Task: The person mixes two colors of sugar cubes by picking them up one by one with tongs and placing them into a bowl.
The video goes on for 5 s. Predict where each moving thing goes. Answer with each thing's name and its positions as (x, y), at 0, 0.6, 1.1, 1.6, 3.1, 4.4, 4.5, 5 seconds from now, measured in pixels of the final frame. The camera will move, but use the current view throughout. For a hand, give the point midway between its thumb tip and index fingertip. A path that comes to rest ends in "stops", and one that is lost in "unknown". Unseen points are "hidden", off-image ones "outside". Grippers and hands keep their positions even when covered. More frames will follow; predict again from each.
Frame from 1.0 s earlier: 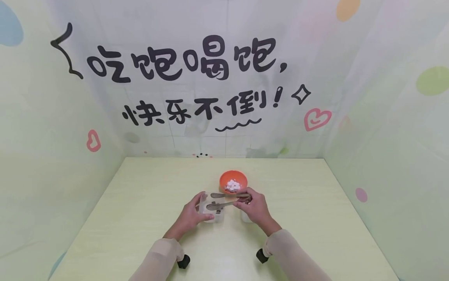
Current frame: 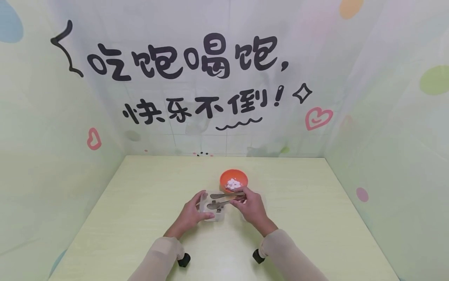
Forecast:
metal tongs: (227, 199) (227, 199) (226, 199) (227, 197) (246, 183) (241, 186) (239, 187) (232, 195)
right hand: (226, 197) (223, 198) (222, 199) (225, 196) (248, 183) (243, 186) (241, 187) (233, 193)

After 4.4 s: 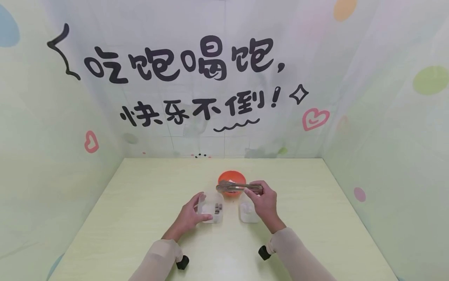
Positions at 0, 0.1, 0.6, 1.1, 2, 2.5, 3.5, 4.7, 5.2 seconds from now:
metal tongs: (239, 187) (237, 188) (229, 197) (228, 200) (226, 198) (226, 200) (225, 201) (232, 188) (238, 184)
right hand: (241, 187) (239, 188) (231, 194) (230, 194) (227, 193) (226, 192) (225, 196) (236, 183) (243, 179)

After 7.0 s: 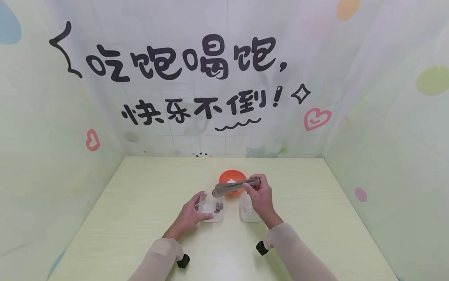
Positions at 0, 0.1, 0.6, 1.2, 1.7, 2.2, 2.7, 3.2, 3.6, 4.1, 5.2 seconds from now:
metal tongs: (235, 187) (233, 189) (229, 196) (225, 199) (224, 200) (224, 200) (223, 201) (224, 198) (227, 194) (231, 189) (241, 181)
right hand: (240, 181) (238, 183) (231, 188) (225, 191) (224, 194) (222, 194) (220, 195) (224, 192) (230, 188) (234, 184) (244, 179)

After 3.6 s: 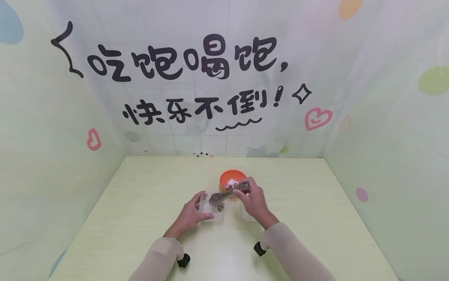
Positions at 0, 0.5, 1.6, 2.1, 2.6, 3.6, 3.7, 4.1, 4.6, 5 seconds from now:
metal tongs: (228, 194) (232, 189) (241, 181) (236, 184) (231, 188) (227, 194) (226, 195) (225, 198) stops
right hand: (230, 187) (235, 184) (245, 179) (240, 182) (236, 184) (227, 190) (227, 190) (223, 194) stops

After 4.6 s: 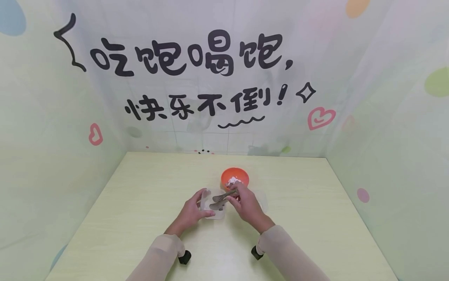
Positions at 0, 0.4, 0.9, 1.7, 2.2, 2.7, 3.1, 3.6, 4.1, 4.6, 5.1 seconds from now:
metal tongs: (225, 197) (225, 198) (225, 198) (232, 187) (227, 192) (224, 198) (224, 198) (226, 194) (231, 189) (239, 183) (247, 180)
brown sugar cube: hidden hidden hidden (208, 208) (208, 208) (209, 206) (210, 205) (211, 201) (214, 195) (221, 186) (230, 183)
right hand: (222, 193) (222, 193) (224, 192) (234, 183) (229, 188) (223, 193) (222, 195) (226, 191) (232, 186) (242, 179) (249, 178)

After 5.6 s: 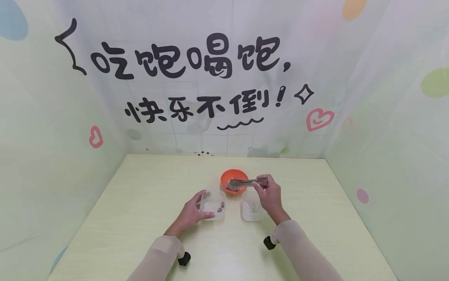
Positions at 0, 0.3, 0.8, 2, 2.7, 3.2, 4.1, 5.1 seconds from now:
metal tongs: (247, 183) (247, 183) (237, 186) (227, 197) (225, 199) (229, 194) (236, 186) (246, 180)
brown sugar cube: (220, 210) (220, 210) (220, 210) hidden (217, 209) (215, 204) (219, 193) (229, 184)
right hand: (249, 180) (249, 180) (241, 183) (226, 190) (223, 193) (228, 188) (239, 181) (250, 178)

